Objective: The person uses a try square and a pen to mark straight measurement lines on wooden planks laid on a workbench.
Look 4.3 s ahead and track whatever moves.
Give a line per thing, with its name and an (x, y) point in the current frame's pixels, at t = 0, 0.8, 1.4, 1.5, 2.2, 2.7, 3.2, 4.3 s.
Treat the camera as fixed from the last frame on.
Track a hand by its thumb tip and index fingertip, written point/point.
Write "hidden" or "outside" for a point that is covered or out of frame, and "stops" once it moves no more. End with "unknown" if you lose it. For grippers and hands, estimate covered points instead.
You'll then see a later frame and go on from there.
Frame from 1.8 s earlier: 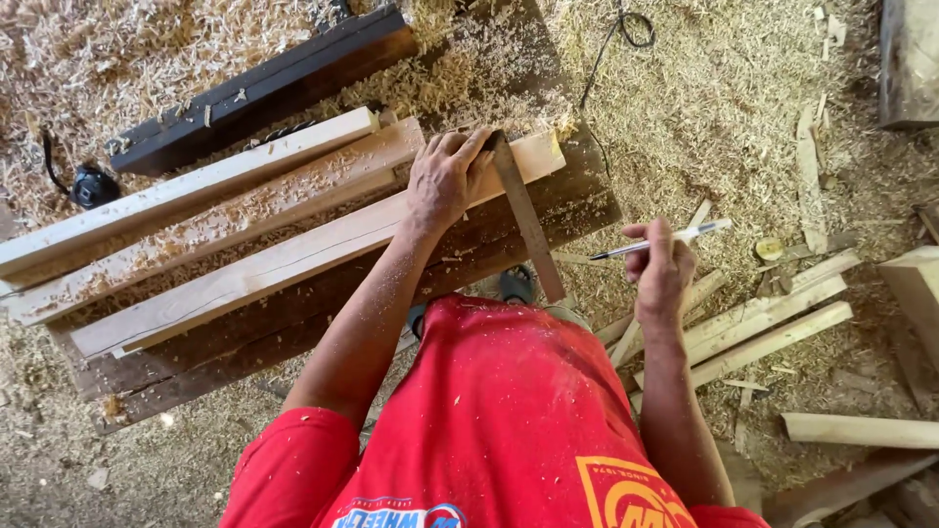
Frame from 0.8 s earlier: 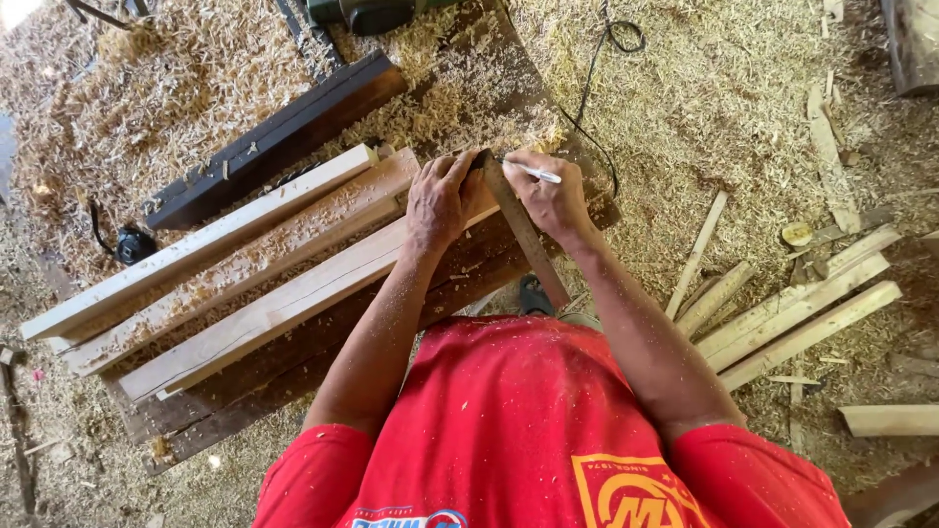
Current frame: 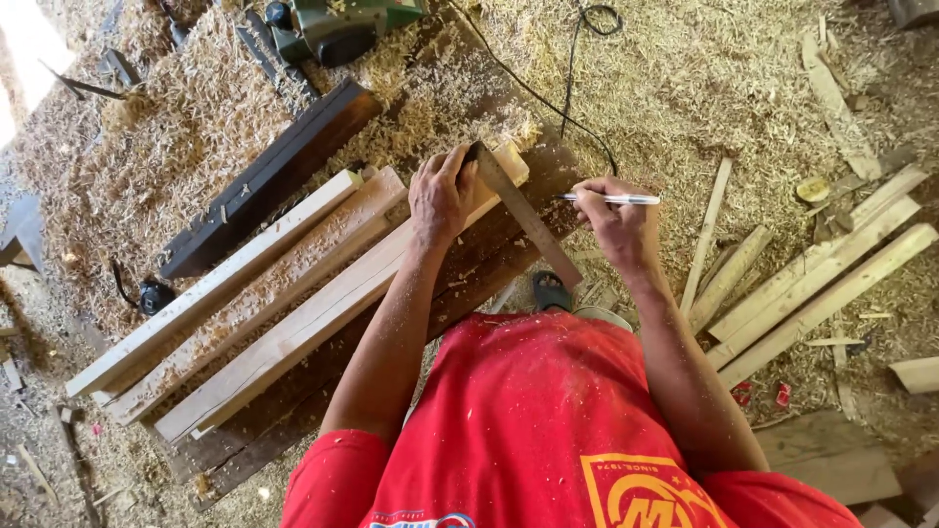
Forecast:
metal try square with black handle: (519, 208) (519, 210) (519, 212) (521, 210) (527, 209) (525, 208) (522, 202) (242, 322)
white ballpoint pen: (613, 198) (579, 188) (552, 191) (575, 185) (596, 187) (546, 165) (569, 191) (291, 258)
left hand: (472, 166)/(465, 145) (470, 164)/(460, 142) (472, 167)/(462, 145) (474, 168)/(464, 145) (474, 165)/(466, 140) (475, 164)/(467, 139) (471, 158)/(462, 130) (286, 361)/(290, 357)
right hand: (586, 192)/(579, 192) (550, 177)/(543, 172) (541, 190)/(531, 188) (554, 191)/(543, 187) (569, 179)/(561, 172) (526, 154)/(518, 148) (551, 192)/(542, 189) (283, 265)/(277, 256)

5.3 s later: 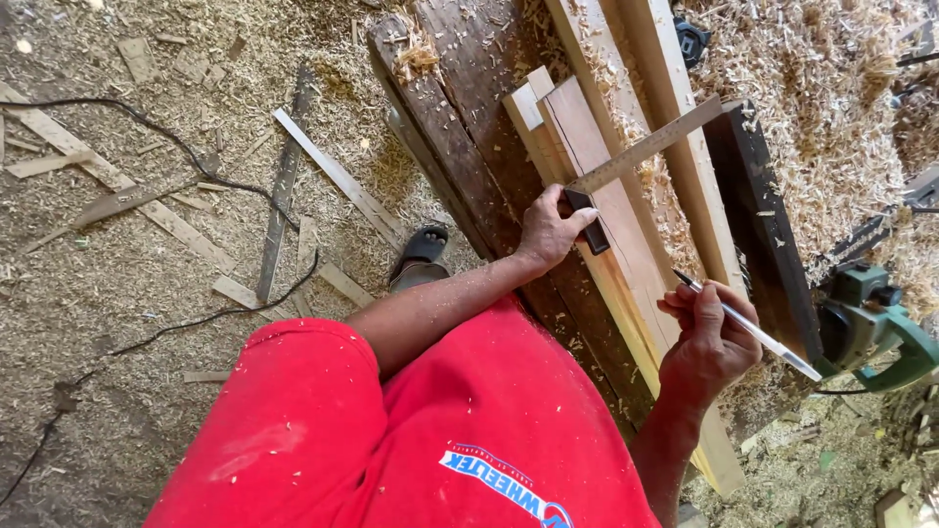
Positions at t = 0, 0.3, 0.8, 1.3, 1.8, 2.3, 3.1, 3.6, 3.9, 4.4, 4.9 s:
metal try square with black handle: (628, 160) (631, 162) (636, 159) (653, 143) (627, 168) (623, 146) (623, 138) (644, 126) (645, 121) (619, 147) (622, 135)
white ballpoint pen: (748, 326) (736, 309) (697, 254) (655, 151) (692, 135) (700, 141) (683, 141) (658, 132) (643, 130) (694, 115) (683, 132)
left hand: (593, 210)/(577, 204) (595, 210)/(581, 207) (598, 208)/(584, 206) (598, 205)/(584, 201) (599, 209)/(581, 204) (589, 196)/(577, 195) (586, 190)/(576, 188) (592, 191)/(576, 189) (591, 191)/(576, 187) (590, 192)/(577, 190) (586, 184)/(576, 184)
right hand: (714, 289)/(712, 283) (700, 277)/(698, 271) (668, 231)/(662, 226) (608, 156)/(606, 158) (642, 141)/(640, 140) (658, 135)/(652, 135) (641, 139)/(637, 139) (615, 133)/(612, 133) (600, 138)/(597, 137) (649, 109)/(648, 109) (640, 126)/(637, 128)

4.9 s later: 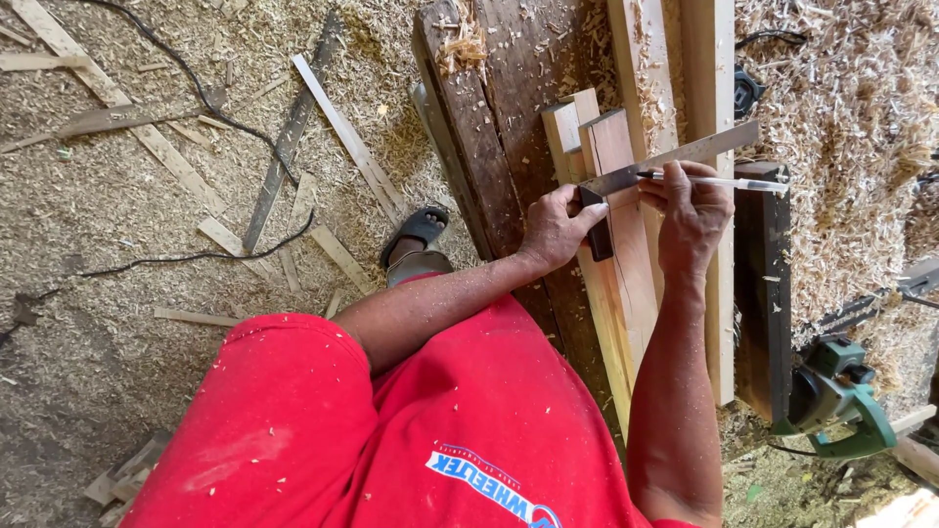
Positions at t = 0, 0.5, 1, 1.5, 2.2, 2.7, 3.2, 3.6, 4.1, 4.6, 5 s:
metal try square with black handle: (650, 166) (649, 162) (611, 174) (610, 175) (620, 144) (658, 327) (665, 300) (670, 297) (675, 301) (684, 297) (688, 295)
white ballpoint pen: (713, 180) (709, 180) (682, 152) (678, 150) (790, 472) (714, 480) (727, 464) (728, 441) (694, 352) (691, 308) (705, 305)
left hand: (603, 205)/(591, 201) (605, 205)/(584, 201) (602, 203)/(584, 196) (603, 200)/(585, 198) (583, 177)/(572, 173) (610, 345)/(602, 336) (624, 330)/(611, 325) stops
right hand: (674, 164)/(669, 164) (675, 166)/(665, 168) (640, 146)/(635, 147) (633, 150)/(629, 150) (782, 432)/(783, 436) (716, 442)/(714, 439) (720, 428)/(718, 426) (713, 400)/(713, 399) (664, 329)/(665, 322) (647, 304)/(648, 299) (660, 301)/(661, 297)

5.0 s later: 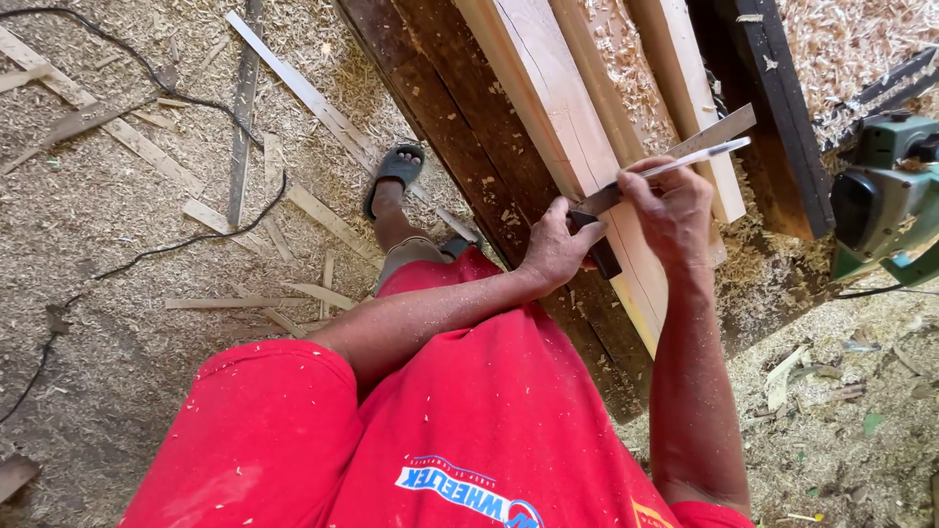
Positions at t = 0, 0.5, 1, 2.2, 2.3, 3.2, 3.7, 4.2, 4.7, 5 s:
metal try square with black handle: (663, 158) (636, 162) (633, 157) (645, 147) (645, 146) (382, 31) (359, 30) (346, 8) (297, 13) outside
white ballpoint pen: (682, 161) (723, 175) (709, 178) (648, 159) (648, 157) (648, 189) (646, 183) (661, 197) (662, 208) (675, 270)
left hand: (603, 225)/(584, 217) (591, 211)/(580, 214) (586, 209)/(577, 209) (588, 206)/(574, 201) (590, 207)/(574, 200) (390, 99)/(370, 104) (362, 121)/(343, 121) (354, 106)/(336, 98) (252, 42)/(290, 63) outside
right hand: (627, 174)/(628, 170) (663, 168)/(661, 165) (649, 170)/(652, 167) (593, 165)/(595, 162) (593, 166)/(594, 162) (610, 169)/(610, 161) (609, 164)/(610, 157) (624, 180)/(624, 173) (628, 190)/(630, 185) (651, 244)/(654, 241)

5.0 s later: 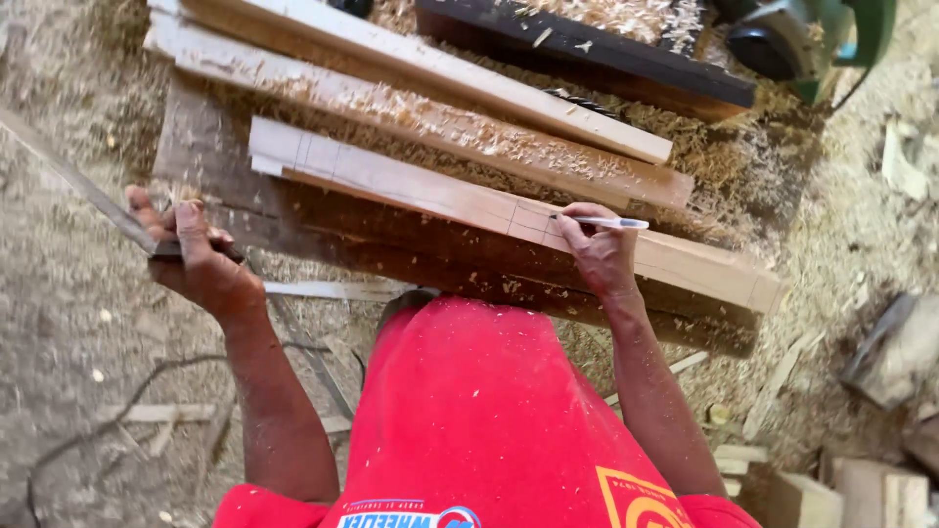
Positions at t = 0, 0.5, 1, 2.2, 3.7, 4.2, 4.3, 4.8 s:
metal try square with black handle: (95, 198) (264, 172) (258, 165) (209, 141) hidden hidden hidden hidden
white ballpoint pen: (600, 221) (630, 249) (621, 251) (794, 321) (834, 338) (792, 343) stops
pale wooden plank with marked lines: (502, 211) (539, 227) (526, 229) (484, 214) (493, 222) (476, 225) (473, 225) (459, 228)
left hand: (184, 204)/(138, 184) (287, 161)/(269, 140) (293, 160)/(298, 170) (241, 127)/(242, 129) (205, 120)/(198, 128) unknown
right hand: (561, 218)/(563, 214) (604, 239)/(603, 235) (597, 238)/(598, 238) (769, 295)/(759, 293) (811, 306)/(803, 306) (770, 313)/(762, 309) stops

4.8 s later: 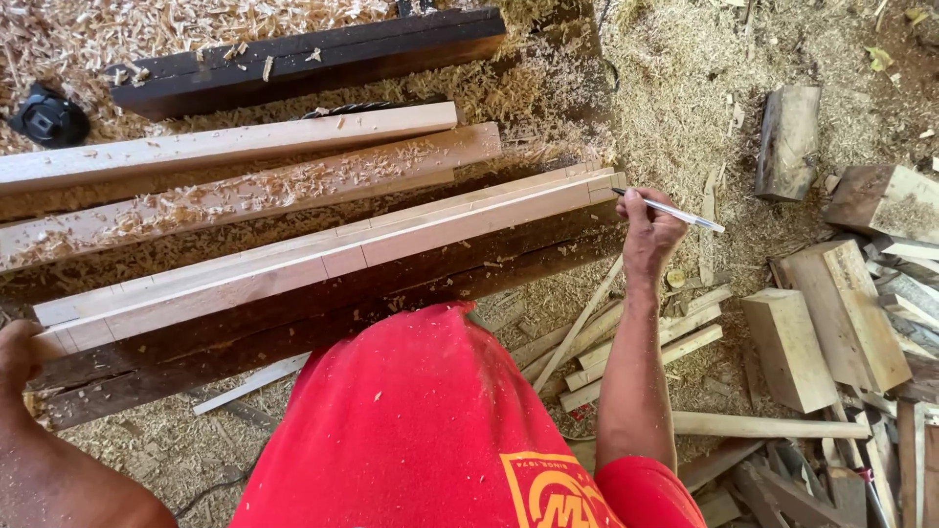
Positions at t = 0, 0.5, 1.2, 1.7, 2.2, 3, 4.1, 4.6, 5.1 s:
metal try square with black handle: hidden (20, 296) outside outside (8, 337) (14, 338) (5, 335) (19, 338) (59, 379)
white ballpoint pen: (668, 210) (654, 209) (396, 238) (432, 217) (312, 259) (130, 299) (311, 162) (673, 199) (674, 201)
pale wooden plank with marked lines: (337, 261) (384, 238) (340, 253) (348, 245) (331, 266) (339, 274) (350, 249) (378, 260) (375, 277)
left hand: (83, 254)/(64, 262) (79, 293)/(60, 316) (63, 292)/(52, 334) (59, 292)/(49, 337) (78, 301)/(69, 335) (83, 299)/(87, 325) (76, 301)/(85, 333) (67, 323)/(100, 335) (66, 354)/(79, 344)
right hand: (633, 192)/(631, 191) (605, 193)/(609, 186) (358, 253)/(359, 245) (398, 231)/(398, 227) (276, 285)/(271, 278) (109, 329)/(106, 325) (270, 188)/(267, 179) (678, 177)/(654, 185) (635, 185)/(616, 191)

